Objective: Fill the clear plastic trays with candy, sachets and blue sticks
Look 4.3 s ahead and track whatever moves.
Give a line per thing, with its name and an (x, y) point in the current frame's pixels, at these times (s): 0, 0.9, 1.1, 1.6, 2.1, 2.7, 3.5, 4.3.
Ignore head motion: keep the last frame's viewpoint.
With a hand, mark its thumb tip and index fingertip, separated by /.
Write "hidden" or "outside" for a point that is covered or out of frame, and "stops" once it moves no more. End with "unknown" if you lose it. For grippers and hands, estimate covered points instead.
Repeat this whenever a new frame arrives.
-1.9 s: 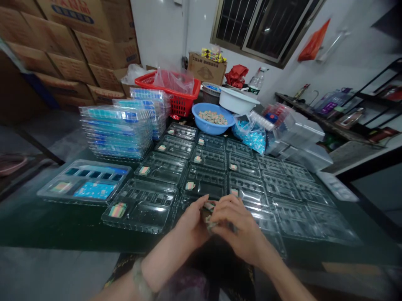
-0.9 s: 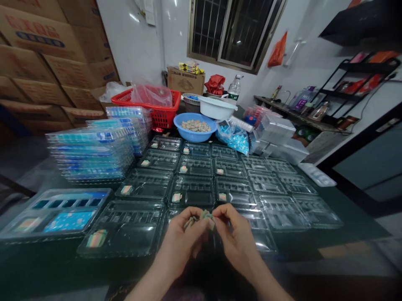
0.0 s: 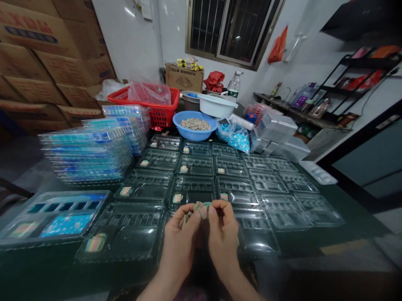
handful of small striped sachets: (187, 217) (184, 222) (185, 226) (186, 227) (188, 231) (185, 230) (194, 232) (196, 218)
small stack of striped sachets: (205, 209) (207, 214) (208, 215) (208, 229) (209, 229) (208, 225) (211, 229) (212, 210)
left hand: (199, 211)/(199, 209) (204, 218)/(202, 211) (202, 218)/(206, 214) (204, 217)/(207, 222) (205, 222)/(207, 223) (204, 220)/(209, 226) (215, 235)/(214, 236) (214, 213)/(214, 210)
right hand: (213, 209)/(211, 209) (214, 217)/(212, 216) (215, 220)/(214, 215) (217, 234)/(216, 234) (216, 233)/(215, 230) (217, 233)/(210, 224) (219, 231)/(217, 232) (214, 212)/(214, 211)

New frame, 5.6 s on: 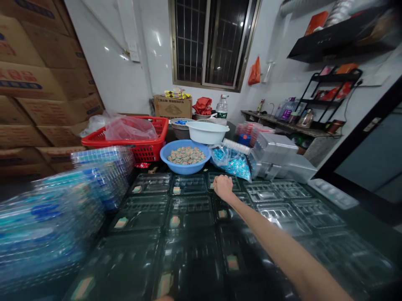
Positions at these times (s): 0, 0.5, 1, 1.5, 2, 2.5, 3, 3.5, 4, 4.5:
right hand: (217, 182)/(217, 183) (219, 189)/(217, 188) (217, 193)/(212, 189) outside outside outside outside outside outside outside

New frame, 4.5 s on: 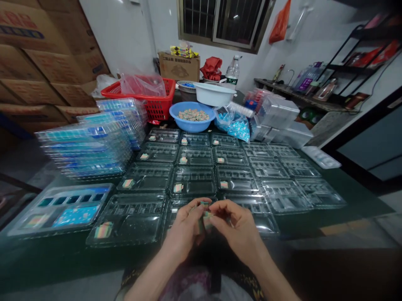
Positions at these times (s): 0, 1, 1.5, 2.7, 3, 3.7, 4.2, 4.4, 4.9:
handful of small striped sachets: (201, 221) (199, 228) (202, 230) (199, 225) (198, 219) (192, 219) (194, 222) (194, 223) (200, 215)
small stack of striped sachets: (207, 218) (206, 215) (208, 208) (201, 232) (203, 228) (214, 213) (215, 217) (214, 219) (219, 217)
left hand: (204, 203)/(210, 201) (202, 203)/(209, 202) (203, 202)/(213, 203) (201, 201)/(206, 203) (201, 201)/(208, 203) (215, 216)/(215, 210) (215, 216)/(218, 211) (215, 220)/(218, 213) (219, 212)/(221, 212)
right hand: (213, 217)/(210, 213) (215, 218)/(210, 219) (214, 211)/(212, 212) (209, 233)/(205, 229) (210, 233)/(205, 228) (224, 219)/(223, 214) (222, 227)/(216, 218) (221, 229)/(216, 219) (220, 226)/(219, 216)

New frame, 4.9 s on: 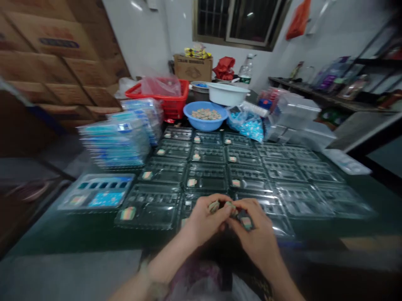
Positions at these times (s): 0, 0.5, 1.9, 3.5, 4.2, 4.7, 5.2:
handful of small striped sachets: (214, 207) hidden hidden hidden (206, 212) (224, 218) (229, 215)
small stack of striped sachets: (232, 210) hidden hidden (295, 196) (295, 198) stops
left hand: (232, 204)/(234, 206) (233, 163)/(235, 154) (251, 153)/(247, 157) unknown
right hand: (233, 218)/(232, 209) (267, 179)/(213, 146) (232, 220)/(221, 181) (300, 202)/(297, 203) (300, 200)/(295, 202) (297, 198)/(294, 194) (243, 214)/(241, 213)

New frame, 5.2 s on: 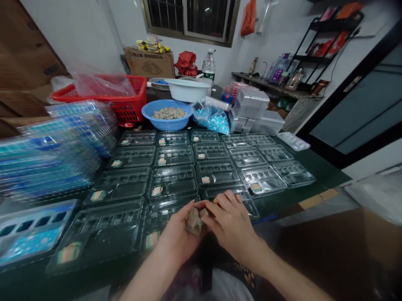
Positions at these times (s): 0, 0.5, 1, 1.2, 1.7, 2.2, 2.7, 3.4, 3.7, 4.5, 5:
handful of small striped sachets: (194, 221) (194, 219) (189, 220) (185, 216) (180, 216) (181, 217) (183, 221) (194, 224) (193, 218) (190, 203) (197, 206)
small stack of striped sachets: hidden (205, 210) (212, 206) (206, 212) (204, 216) (198, 218) (204, 211) (199, 218) (199, 214) (206, 210) (201, 215)
left hand: (196, 203)/(204, 202) (196, 204)/(206, 205) (201, 210)/(202, 207) (202, 211)/(204, 210) (197, 208)/(200, 210) (199, 208)/(199, 208) (203, 215)/(205, 211) (191, 204)/(204, 204) (193, 205)/(205, 202) (190, 203)/(197, 210) (198, 212)/(206, 219)
right hand: (207, 215)/(206, 214) (214, 206)/(211, 211) (218, 203)/(215, 206) (214, 211)/(212, 218) (216, 216)/(213, 217) (207, 217)/(205, 221) (209, 214)/(208, 210) (207, 217)/(204, 219) (207, 217)/(204, 212) (212, 212)/(209, 210) (207, 216)/(205, 213)

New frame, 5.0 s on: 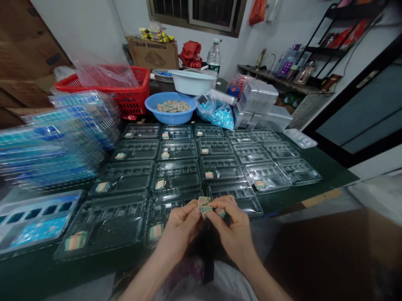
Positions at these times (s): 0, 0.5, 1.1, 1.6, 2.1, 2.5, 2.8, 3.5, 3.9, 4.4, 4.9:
handful of small striped sachets: (202, 201) (204, 200) (205, 197) (200, 193) (195, 194) (203, 190) (204, 190) (201, 198) (188, 210) stops
small stack of striped sachets: (207, 210) (205, 208) (203, 219) (252, 152) (243, 157) stops
left hand: (203, 207)/(211, 214) (201, 199)/(199, 221) (209, 195)/(206, 204) (200, 192)/(199, 191) (195, 192)/(195, 190) (202, 190)/(202, 194) (203, 190)/(206, 193) (200, 194)/(199, 196) (192, 192)/(195, 190) (188, 187)/(201, 191) (183, 186)/(201, 187)
right hand: (212, 211)/(210, 208) (215, 213)/(208, 206) (211, 230)/(207, 226) (253, 150)/(253, 151) (245, 155)/(245, 156) (247, 156)/(245, 158) (209, 192)/(209, 191) (210, 197)/(207, 203) (212, 195)/(210, 197) (204, 210)/(204, 217) (199, 212)/(190, 204)

